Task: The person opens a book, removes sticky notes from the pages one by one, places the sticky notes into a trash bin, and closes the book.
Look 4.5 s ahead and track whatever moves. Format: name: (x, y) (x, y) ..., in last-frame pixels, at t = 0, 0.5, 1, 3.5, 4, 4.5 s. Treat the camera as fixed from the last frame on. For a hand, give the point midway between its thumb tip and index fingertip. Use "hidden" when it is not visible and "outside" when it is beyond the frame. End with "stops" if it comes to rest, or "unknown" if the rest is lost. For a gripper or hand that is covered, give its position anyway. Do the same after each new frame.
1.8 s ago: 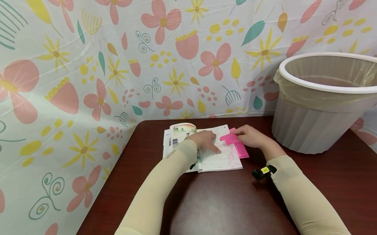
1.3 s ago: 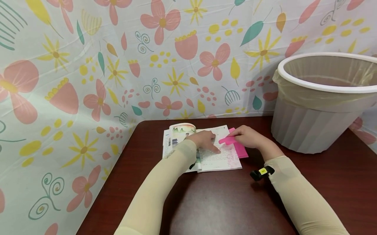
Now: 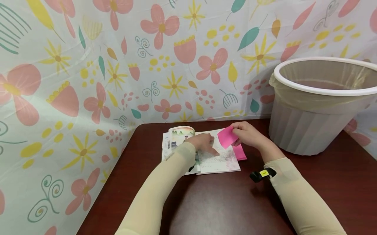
pink sticky note: (227, 136) (227, 125) (248, 105) hidden hidden hidden
right hand: (236, 133) (237, 119) (258, 97) unknown

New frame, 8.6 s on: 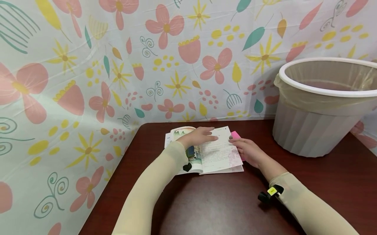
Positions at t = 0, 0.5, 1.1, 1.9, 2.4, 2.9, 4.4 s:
left hand: (223, 132) (217, 137) (207, 147) (207, 154) (206, 155) (202, 154) (187, 152)
right hand: (236, 141) (236, 142) (237, 142) (236, 142) (237, 141) (239, 136) (198, 143)

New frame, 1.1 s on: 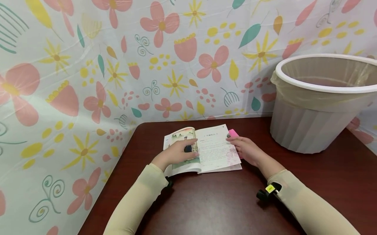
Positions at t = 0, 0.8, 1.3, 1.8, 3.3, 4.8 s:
left hand: (205, 146) (204, 153) (204, 154) (200, 153) (185, 151) (172, 149)
right hand: (234, 140) (234, 140) (234, 140) (237, 135) (195, 142) (192, 166)

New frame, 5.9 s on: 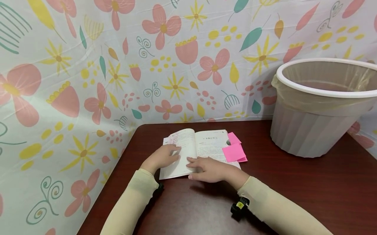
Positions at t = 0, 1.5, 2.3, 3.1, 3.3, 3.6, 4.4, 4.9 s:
left hand: (187, 152) (200, 151) (209, 124) (221, 135) (221, 142) stops
right hand: (194, 171) (231, 140) (234, 137) (233, 138) (233, 141) (234, 141) (231, 144) (232, 146)

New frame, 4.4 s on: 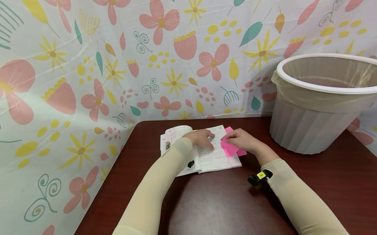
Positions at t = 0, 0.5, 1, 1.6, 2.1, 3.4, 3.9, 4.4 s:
pink sticky note: (230, 148) (230, 149) (231, 151) (231, 153) (230, 154) (228, 156) (226, 156) (224, 149)
right hand: (230, 141) (231, 143) (232, 145) (232, 148) (232, 149) (229, 149) (225, 147) (227, 141)

